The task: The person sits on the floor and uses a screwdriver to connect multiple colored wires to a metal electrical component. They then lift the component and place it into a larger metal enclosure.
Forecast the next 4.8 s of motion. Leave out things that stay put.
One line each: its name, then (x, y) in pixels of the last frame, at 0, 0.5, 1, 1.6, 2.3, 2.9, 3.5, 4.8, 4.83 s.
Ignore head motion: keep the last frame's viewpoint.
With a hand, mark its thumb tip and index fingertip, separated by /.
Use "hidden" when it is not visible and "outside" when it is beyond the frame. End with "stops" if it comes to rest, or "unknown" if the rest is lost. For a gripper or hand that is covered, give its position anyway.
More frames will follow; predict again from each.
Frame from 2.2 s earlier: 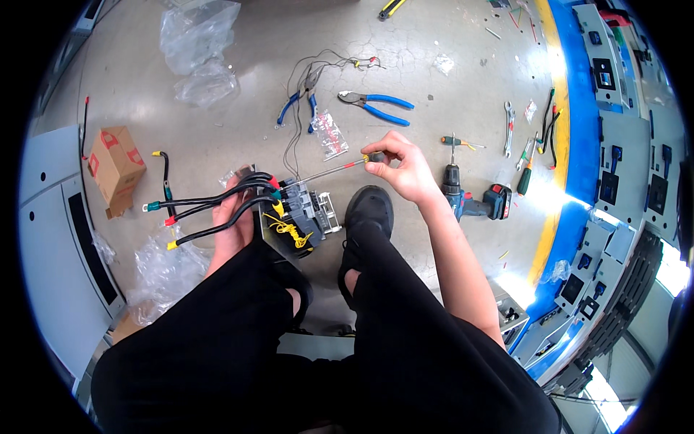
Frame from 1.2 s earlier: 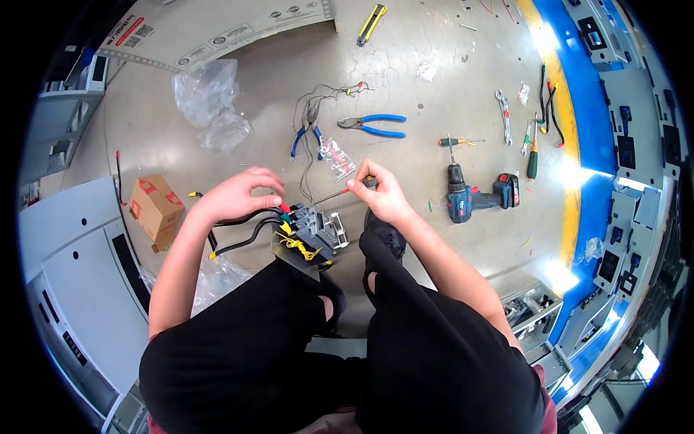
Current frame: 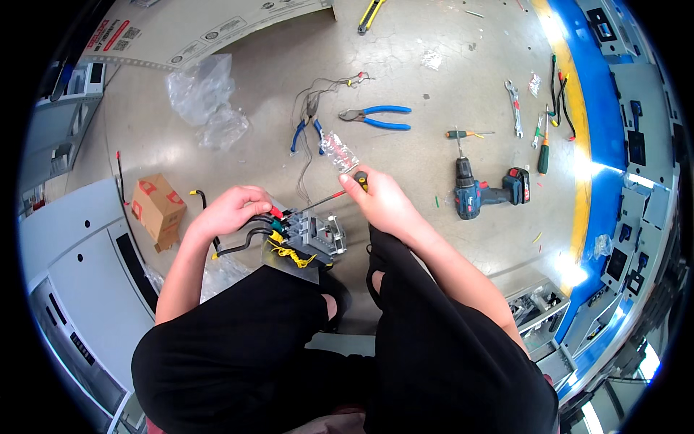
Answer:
yellow T-handle screwdriver: (336, 195) (348, 196) (346, 198) (342, 198) (338, 198) (345, 198) (359, 179) (368, 171) (368, 171)
left hand: (270, 207)/(269, 210) (287, 241)/(285, 204) (285, 241)/(287, 205) (287, 239)/(286, 206) (286, 234)/(288, 200) (289, 232)/(293, 197) (296, 229)/(299, 187) (290, 254)/(297, 247) (285, 246)/(292, 235)
right hand: (343, 181)/(356, 186) (379, 179)/(373, 194) (383, 175)/(382, 203) (373, 184)/(375, 181) (375, 194)/(376, 185) (389, 195)/(385, 187) (401, 173)/(391, 167) (319, 218)/(303, 186) (322, 217)/(306, 185)

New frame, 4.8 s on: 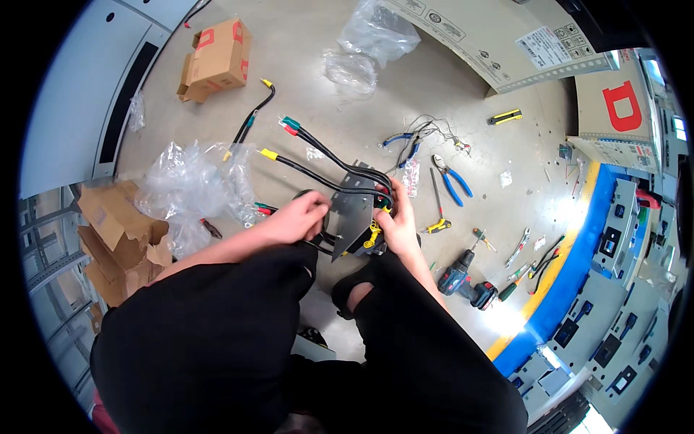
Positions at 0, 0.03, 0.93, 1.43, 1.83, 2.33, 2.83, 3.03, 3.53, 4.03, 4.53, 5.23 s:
circuit breaker on metal plate with cables: (360, 215) (358, 216) (370, 221) (368, 220) (369, 218) (371, 214) (370, 212) (373, 211) (380, 207) (379, 215) (371, 211) (371, 212)
left hand: (325, 217)/(331, 215) (327, 206)/(335, 202) (360, 164)/(365, 169) (361, 181)/(370, 173) (362, 171)/(369, 156) (360, 160)/(365, 163) (364, 152)/(361, 160) (362, 155)/(354, 159) (383, 152)/(366, 143) (386, 160)/(359, 144) (384, 156)/(368, 140) (372, 128)/(371, 130)
right hand: (376, 211)/(383, 179) (378, 212)/(385, 180) (408, 190)/(398, 173) (409, 173)/(398, 160) (409, 169)/(396, 170) (408, 168)/(396, 171) (407, 166)/(395, 171) (412, 166)/(400, 170) (427, 177)/(414, 176) (416, 173)/(411, 167) (395, 158)/(391, 154) (386, 165)/(385, 158)

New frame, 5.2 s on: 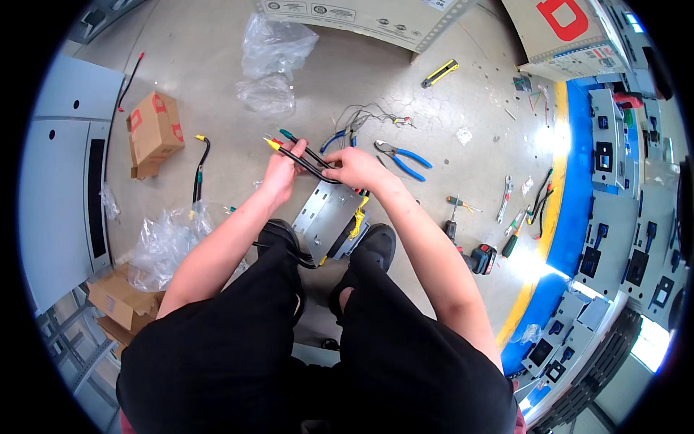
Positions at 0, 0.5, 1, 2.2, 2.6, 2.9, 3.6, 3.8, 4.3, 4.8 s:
circuit breaker on metal plate with cables: (331, 220) (331, 218) (330, 219) (337, 213) (336, 212) (341, 209) (334, 212) stops
left hand: (301, 141)/(304, 142) (298, 142)/(300, 146) (295, 142)/(299, 145) (326, 250)/(325, 229) (313, 263)/(304, 257) (264, 244)/(263, 230) (261, 219)/(271, 223) (273, 217)/(286, 225) (289, 248)/(298, 252) (313, 257)/(316, 245)
right hand: (326, 171)/(324, 165) (333, 160)/(334, 159) (361, 173)/(353, 175) (375, 190)/(369, 187) (367, 204)/(373, 197) (360, 203)/(372, 194) (353, 204)/(369, 196) (353, 202)/(368, 194) (351, 205)/(366, 196) (350, 223)/(354, 197)

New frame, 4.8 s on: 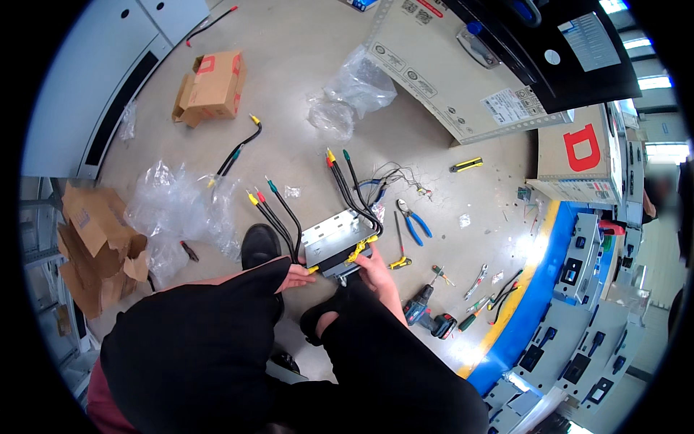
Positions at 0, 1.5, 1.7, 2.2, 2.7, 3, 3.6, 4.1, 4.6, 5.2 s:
circuit breaker on metal plate with cables: (339, 243) (557, 356) (580, 405) (584, 392) (625, 336) (640, 345) hidden hidden hidden hidden
blue and black pliers: (376, 186) (376, 186) (376, 186) (376, 186) (376, 186) (376, 186) (376, 186) (376, 186) (376, 186) (418, 209)
thin black wires: (399, 175) hidden hidden hidden hidden hidden hidden (423, 78) outside outside
left hand: (308, 273)/(311, 263) (645, 323)/(598, 298) unknown
right hand: (353, 256)/(360, 237) (484, 368)/(502, 365) (492, 394)/(518, 389) (495, 390)/(541, 377) (596, 400)/(616, 338) (594, 394)/(614, 334) (624, 368)/(643, 297) (571, 339)/(618, 237) (377, 235)/(414, 222) (418, 223)/(429, 219)

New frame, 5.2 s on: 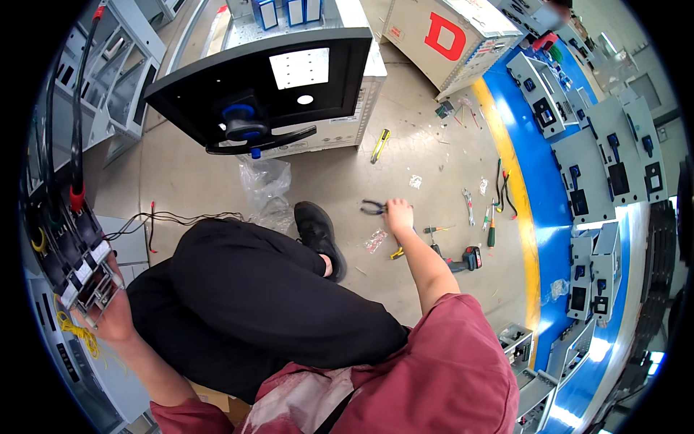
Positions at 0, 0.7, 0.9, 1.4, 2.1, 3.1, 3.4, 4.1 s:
circuit breaker on metal plate with cables: (74, 252) (71, 229) (84, 196) (102, 135) hidden (155, 55) (151, 93) (134, 94)
blue and black pliers: (377, 207) (416, 192) (416, 192) hidden hidden hidden hidden hidden
thin black wires: (168, 219) (165, 203) (163, 182) (208, 202) (464, 285) hidden outside outside
left hand: (63, 296)/(65, 241) (66, 234)/(74, 192) (67, 221)/(74, 181) (72, 159)/(90, 128) unknown
right hand: (386, 215)/(390, 205) (371, 254)/(384, 236) (370, 253)/(383, 236) (414, 195)/(420, 180) (551, 81)/(548, 151) unknown

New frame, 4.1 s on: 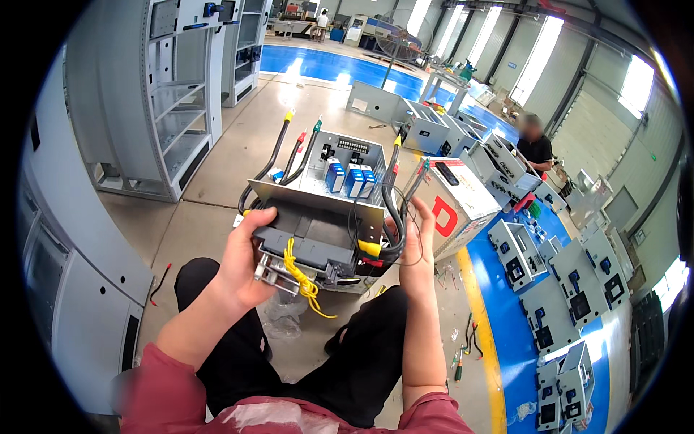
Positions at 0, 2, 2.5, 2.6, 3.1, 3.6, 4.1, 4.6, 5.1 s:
circuit breaker on metal plate with cables: (314, 233) (343, 173) (393, 173) (403, 172) (383, 183) (378, 187) (386, 185) (385, 186) (386, 193)
small blue and white box: (335, 177) (335, 177) (335, 177) (335, 177) (337, 182) (296, 165) (301, 161) (295, 157) (299, 151)
left hand: (270, 208)/(303, 210) (331, 155)/(339, 164) (301, 185)/(301, 172) (327, 188)/(318, 167) (338, 196)/(333, 175) (301, 182)/(296, 156) (313, 173)/(301, 156) (291, 147)/(283, 151) (317, 174)/(310, 176)
right hand: (414, 222)/(413, 199) (364, 162)/(365, 159) (413, 156)/(412, 157) (420, 158)/(421, 155) (404, 164)/(407, 167) (403, 167)/(406, 166) (404, 166)/(408, 169) stops

